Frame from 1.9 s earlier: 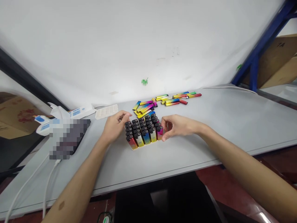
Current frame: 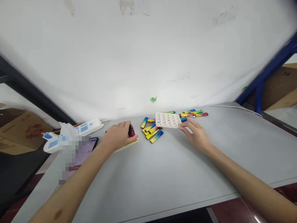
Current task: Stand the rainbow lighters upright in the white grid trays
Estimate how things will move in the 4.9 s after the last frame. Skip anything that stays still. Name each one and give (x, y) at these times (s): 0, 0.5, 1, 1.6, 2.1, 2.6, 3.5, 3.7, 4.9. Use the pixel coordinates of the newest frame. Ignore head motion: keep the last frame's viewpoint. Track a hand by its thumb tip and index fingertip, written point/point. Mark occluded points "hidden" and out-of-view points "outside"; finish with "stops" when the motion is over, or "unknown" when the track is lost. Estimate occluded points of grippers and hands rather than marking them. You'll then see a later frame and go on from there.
tray full of rainbow lighters: (123, 137) (122, 126) (119, 126) stops
white grid tray: (168, 120) (169, 147) stops
blue and gold lighter: (180, 121) (180, 121) (180, 121) (179, 124) (182, 128) (182, 130) (186, 131) (186, 132) (160, 137)
left hand: (137, 135)/(130, 126) (133, 125)/(128, 114) (165, 148)/(164, 147) (159, 144)/(160, 144) (158, 145)/(159, 142) (158, 145)/(159, 141) (161, 149)/(162, 142) (162, 149)/(162, 142) (151, 143)/(152, 141)
right hand: (181, 128)/(180, 129) (184, 152)/(182, 152) (180, 124)/(179, 121) (181, 125)/(179, 123) (179, 124)/(180, 127) (180, 124)/(179, 128) (183, 125)/(186, 138) (183, 123)/(187, 138) (158, 138)/(158, 134)

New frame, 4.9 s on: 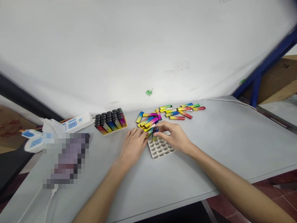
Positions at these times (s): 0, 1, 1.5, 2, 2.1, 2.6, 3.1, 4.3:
blue and gold lighter: hidden (155, 127) (176, 124) (176, 126) (177, 126) (176, 127) (165, 130) (157, 134)
pink and gold lighter: hidden hidden hidden (152, 123) (152, 123) (152, 123) (152, 123) (167, 121)
left hand: (146, 138)/(147, 136) (144, 131)/(147, 130) (140, 132)/(142, 123) (141, 134)/(147, 125) (141, 134)/(146, 125) (142, 133)/(144, 127) (142, 131)/(142, 130) (145, 132)/(149, 128)
right hand: (154, 133)/(154, 129) (160, 130)/(157, 124) (176, 113)/(175, 118) (174, 115)/(178, 132) (174, 117)/(178, 132) (173, 118)/(179, 132) (166, 124)/(164, 130) (169, 119)/(169, 121)

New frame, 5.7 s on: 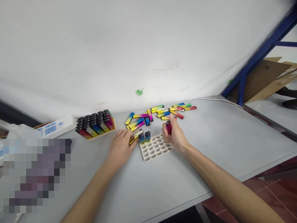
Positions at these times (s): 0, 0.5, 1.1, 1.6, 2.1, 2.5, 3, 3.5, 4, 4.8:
pink and gold lighter: (169, 128) (168, 126) (153, 133) (155, 139) stops
silver and gold lighter: (136, 136) (136, 136) (137, 135) (138, 131) (144, 131) (145, 130) (167, 122) (170, 121) (170, 125) (166, 126)
left hand: (136, 139)/(133, 141) (135, 139)/(133, 141) (135, 138)/(137, 136) (133, 137)/(137, 129) (136, 136)/(143, 131) (137, 136)/(144, 130) (131, 135)/(135, 127) (132, 136)/(133, 132) (132, 135)/(131, 133) (131, 135)/(130, 133)
right hand: (165, 116)/(168, 134) (168, 116)/(165, 130) (151, 133)/(153, 129) (156, 125)/(153, 128) (154, 129)/(150, 129) (152, 128)/(152, 126) (166, 114)/(164, 121) (170, 111)/(168, 125) (168, 117)/(172, 130) (164, 116)/(161, 128)

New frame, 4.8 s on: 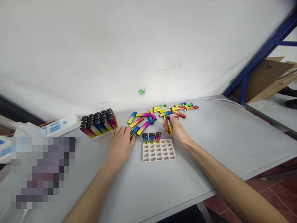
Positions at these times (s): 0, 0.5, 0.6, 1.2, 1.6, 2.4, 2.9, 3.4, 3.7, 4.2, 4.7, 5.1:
silver and gold lighter: (169, 125) (162, 132) (161, 132) (163, 136) stops
blue and gold lighter: (135, 131) (134, 130) (133, 130) (137, 127) (143, 128) (179, 118) (181, 121) (184, 129) (182, 135) (173, 139) (168, 131) (168, 132)
pink and gold lighter: (143, 128) (143, 128) (143, 128) (143, 128) (142, 128) (139, 128) (131, 131) (132, 131) (132, 132) (132, 132) (134, 127) (124, 117)
left hand: (134, 134)/(132, 132) (128, 136)/(131, 131) (127, 136)/(131, 130) (134, 133)/(137, 125) (138, 133)/(141, 127) (138, 135)/(141, 132) (133, 133)/(131, 130) (133, 135)/(131, 134) (134, 136)/(129, 135) (135, 137)/(130, 136) (136, 133)/(133, 131) (126, 124)/(123, 114)
right hand: (167, 114)/(164, 127) (159, 125)/(164, 131) (159, 128)/(163, 130) (163, 139)/(165, 133) (166, 124)/(165, 127) (178, 109)/(178, 114) (181, 111)/(179, 125) (184, 118)/(181, 133) (181, 124)/(175, 127) (170, 134)/(171, 130) (164, 131)/(165, 126) (170, 125)/(168, 119)

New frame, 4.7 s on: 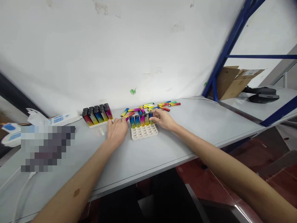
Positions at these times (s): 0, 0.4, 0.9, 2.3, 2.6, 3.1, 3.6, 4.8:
pink and gold lighter: (126, 120) (117, 108) (146, 116) (164, 114) (163, 114) (164, 113) (154, 116) (133, 123)
left hand: (127, 123)/(125, 123) (118, 112)/(116, 105) (146, 124)/(145, 113) (128, 124)/(128, 120) (126, 126)/(130, 119) (133, 127)/(132, 127) (130, 131)/(133, 126) (137, 126)/(133, 127)
right hand: (149, 118)/(151, 116) (152, 111)/(152, 109) (147, 117)/(146, 119) (162, 107)/(166, 117) (161, 105)/(165, 117) (164, 102)/(162, 115) (151, 115)/(155, 115) (161, 111)/(161, 109)

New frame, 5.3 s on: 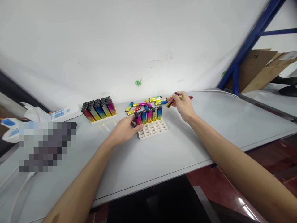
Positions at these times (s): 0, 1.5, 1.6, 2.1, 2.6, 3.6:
red and gold lighter: (172, 100) (174, 104) (174, 104) (172, 105) (167, 109) (143, 118)
left hand: (143, 124)/(137, 126) (143, 124)/(138, 125) (143, 125)/(138, 125) (144, 125)/(138, 125) (144, 125)/(141, 121) (149, 123)/(144, 114)
right hand: (171, 95)/(175, 95) (174, 92)/(174, 107) (173, 92)/(174, 108) (172, 93)/(171, 110) (161, 98)/(167, 105) (146, 117)/(147, 116)

